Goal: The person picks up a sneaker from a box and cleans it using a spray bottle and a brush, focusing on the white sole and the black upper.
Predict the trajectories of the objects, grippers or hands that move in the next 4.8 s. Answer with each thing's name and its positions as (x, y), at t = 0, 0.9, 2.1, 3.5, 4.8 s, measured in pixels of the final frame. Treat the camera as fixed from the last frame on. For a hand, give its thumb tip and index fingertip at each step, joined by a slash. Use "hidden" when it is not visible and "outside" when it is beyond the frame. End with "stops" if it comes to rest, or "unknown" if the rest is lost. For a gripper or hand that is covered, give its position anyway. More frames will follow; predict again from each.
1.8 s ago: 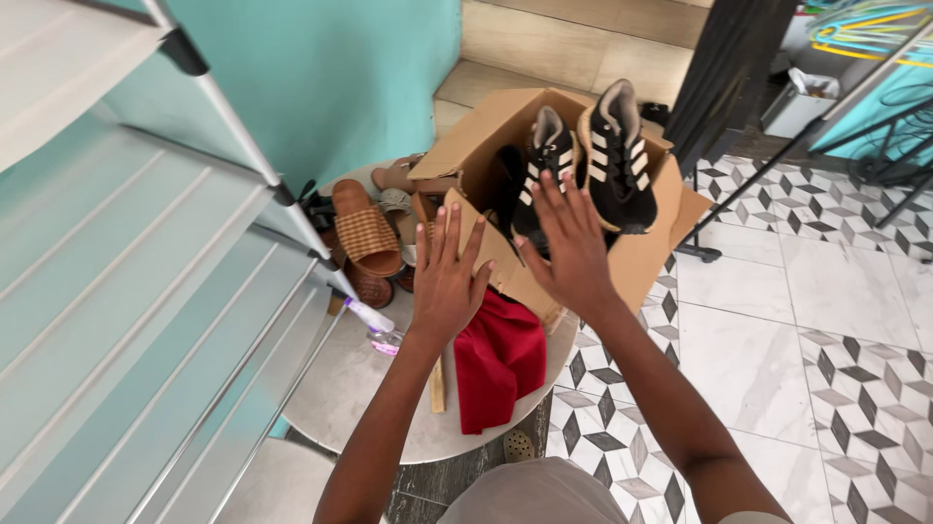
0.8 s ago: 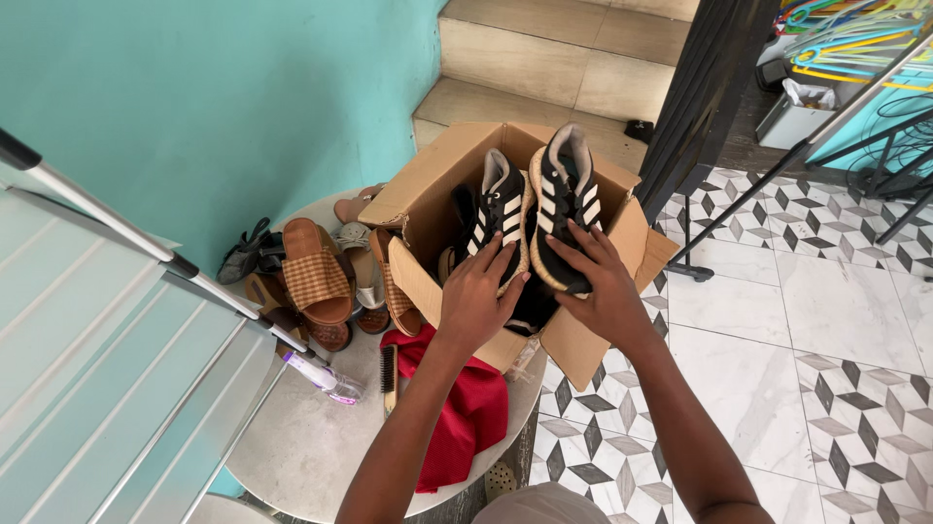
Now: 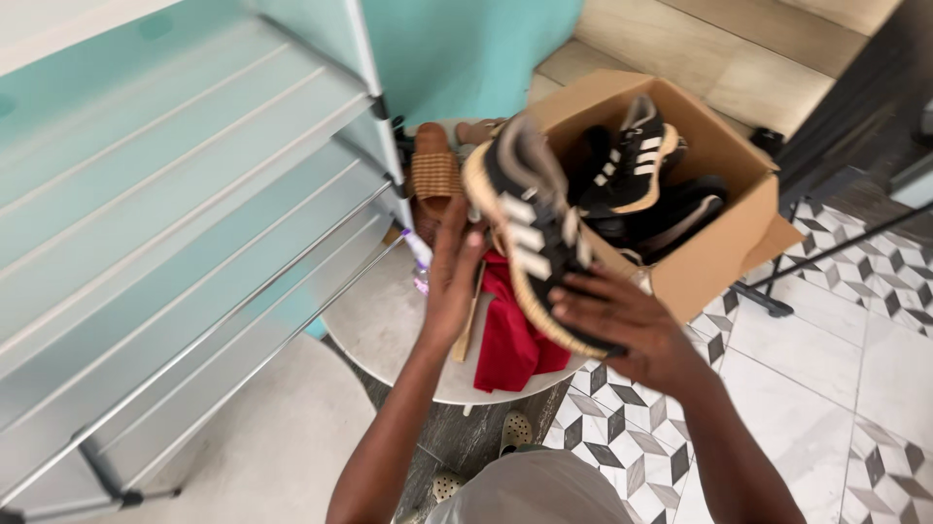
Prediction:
black sneaker with white stripes: (535, 233) (363, 360) (379, 354) (372, 346) (375, 343)
purple spray bottle: (420, 259) (420, 259) (417, 262) (423, 376) (458, 372)
left hand: (477, 237)/(458, 196) (342, 394)/(308, 402) (362, 399)/(304, 377) (358, 385)/(318, 366) (355, 379)/(318, 365)
right hand: (575, 353)/(558, 305) (426, 328)/(411, 327) (400, 278)/(410, 250) (381, 361)/(391, 358) (419, 349)/(424, 336)

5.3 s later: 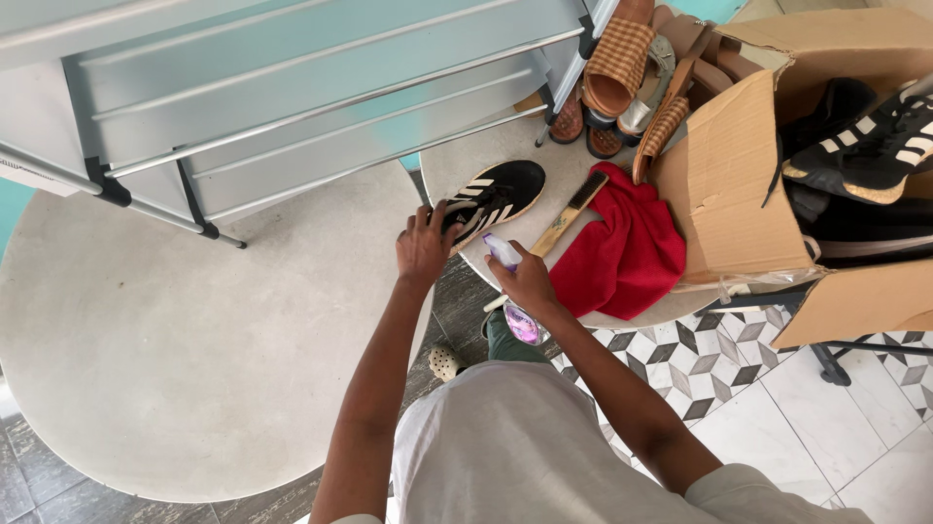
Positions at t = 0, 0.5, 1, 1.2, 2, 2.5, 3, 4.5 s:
black sneaker with white stripes: (490, 202) (489, 198) (476, 191) (476, 192) (477, 216) stops
purple spray bottle: (516, 294) (548, 261) (532, 271) (523, 287) (553, 250) (528, 301) (558, 255) (524, 271)
left hand: (459, 228)/(438, 202) (461, 247)/(440, 209) (467, 230)/(437, 218) (469, 229)/(436, 216) (456, 253)/(435, 234) (460, 255)/(434, 231) (466, 259)/(438, 232) (468, 268)/(468, 240)
right hand: (487, 258)/(492, 254) (531, 216)/(533, 219) (506, 235)/(509, 224) (488, 258)/(493, 249) (525, 206)/(530, 201) (491, 271)/(493, 260) (536, 212)/(540, 205) (488, 234)/(495, 230)

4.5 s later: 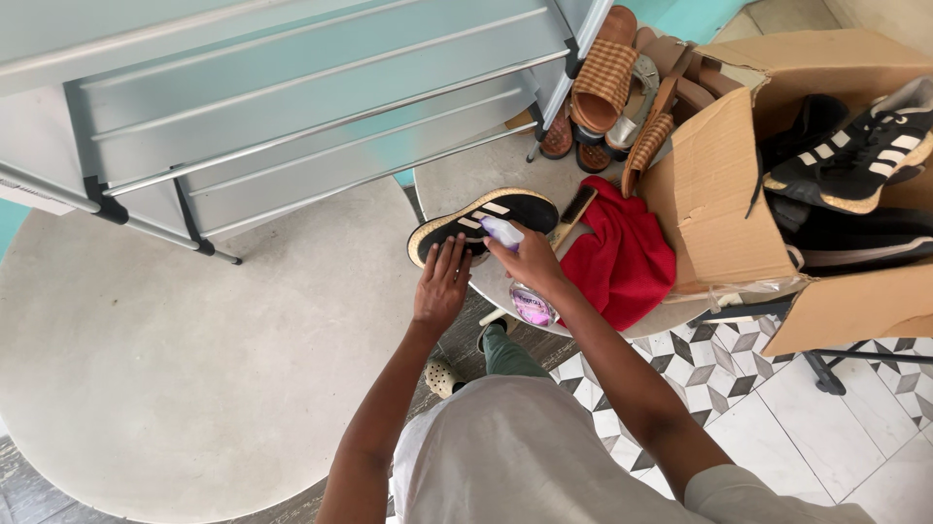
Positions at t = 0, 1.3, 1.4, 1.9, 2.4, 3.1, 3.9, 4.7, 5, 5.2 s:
purple spray bottle: (522, 277) (565, 273) (557, 276) (517, 282) (570, 275) (529, 284) (544, 291) (531, 286) (570, 276) (557, 286)
left hand: (467, 275)/(467, 247) (485, 281)/(475, 245) (487, 281)/(477, 245) (481, 279)/(474, 249) (485, 281)/(476, 247) (484, 280)/(476, 248) (466, 281)/(472, 241) (467, 271)/(470, 236) (468, 268)/(464, 231) (458, 259)/(450, 227)
right hand: (487, 241)/(494, 236) (540, 229)/(547, 218) (528, 236)/(535, 230) (475, 249)/(486, 244) (544, 231)/(555, 228) (491, 251)/(501, 247) (514, 254)/(526, 245) (505, 251)/(510, 244) (546, 233)/(555, 232) (534, 247)/(540, 244)

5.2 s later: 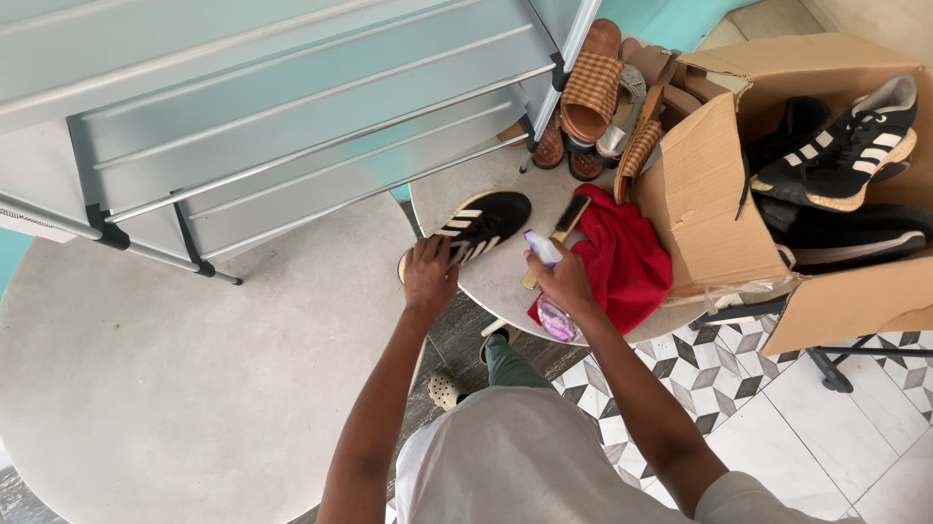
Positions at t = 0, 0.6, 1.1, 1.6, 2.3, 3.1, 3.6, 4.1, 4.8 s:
black sneaker with white stripes: (472, 230) (467, 225) (465, 228) (475, 230) (478, 238) (455, 236) (447, 243) (444, 244) (461, 258)
purple spray bottle: (553, 291) (545, 280) (524, 316) (544, 272) (544, 276) (538, 288) (519, 260) (514, 305) (527, 260)
left hand: (454, 268)/(445, 238) (448, 259)/(439, 240) (449, 250)/(442, 237) (457, 254)/(448, 244) (453, 258)/(446, 247) (428, 258)/(425, 254) (420, 263)/(407, 254) (443, 263)/(411, 252) (453, 279)/(441, 269)
right hand: (528, 254)/(534, 250) (519, 240)/(525, 240) (491, 287)/(494, 283) (514, 237)/(520, 231) (512, 242)/(519, 232) (508, 261)/(511, 253) (485, 226)/(490, 218) (476, 285)/(476, 273) (495, 223)/(500, 215)

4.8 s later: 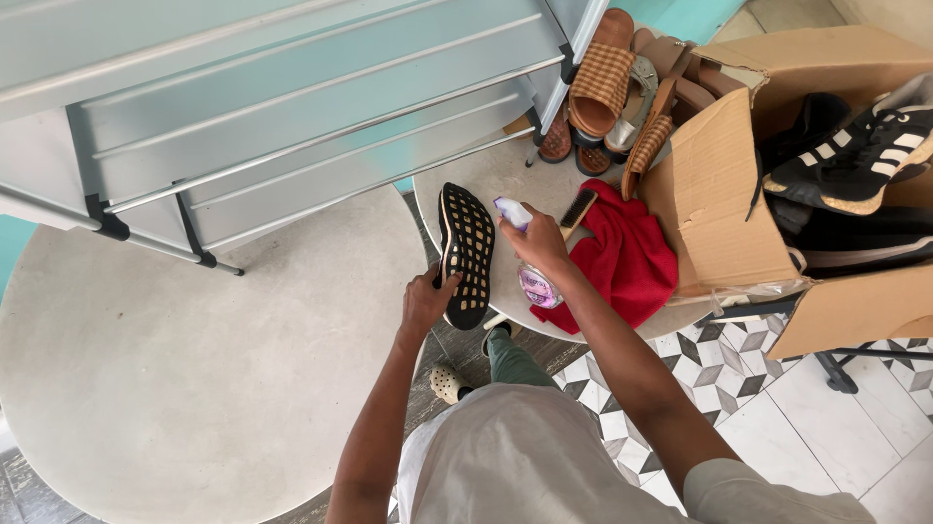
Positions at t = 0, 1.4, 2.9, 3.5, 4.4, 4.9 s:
black sneaker with white stripes: (465, 255) (490, 246) stops
purple spray bottle: (532, 258) (555, 274) (571, 195) (560, 174) (551, 180) (551, 180)
wooden shoe brush: (570, 221) (570, 221) (570, 221) (570, 221) (581, 231) (515, 235)
left hand: (457, 275)/(445, 265) (472, 257)/(469, 250) (468, 257)/(463, 251) (469, 256)/(463, 251) (470, 253)/(463, 247) (468, 257)/(465, 234)
right hand: (500, 220)/(505, 212) (522, 237)/(525, 226) (561, 172)/(570, 160) (550, 151)/(572, 142) (554, 241)/(564, 229) (521, 271)/(514, 234)

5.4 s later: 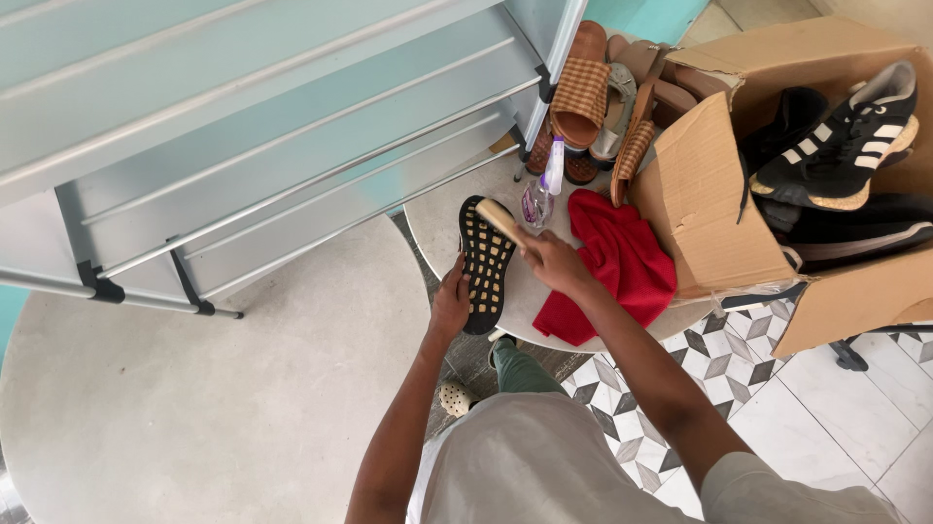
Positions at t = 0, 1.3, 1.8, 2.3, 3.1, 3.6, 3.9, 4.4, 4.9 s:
wooden shoe brush: (512, 231) (490, 239) (505, 224) (486, 244) (506, 220) (483, 234) (482, 235) (508, 232) (489, 256)
left hand: (464, 275)/(461, 254) (456, 277)/(453, 251) (509, 324)/(459, 256) stops
right hand: (519, 258)/(508, 233) (499, 258)/(488, 232) (517, 244)/(508, 222) (497, 260)/(482, 235) (519, 238)/(512, 219) (501, 247)/(491, 230) (495, 246)/(487, 226) (521, 254)/(515, 232) (504, 272)/(492, 248)

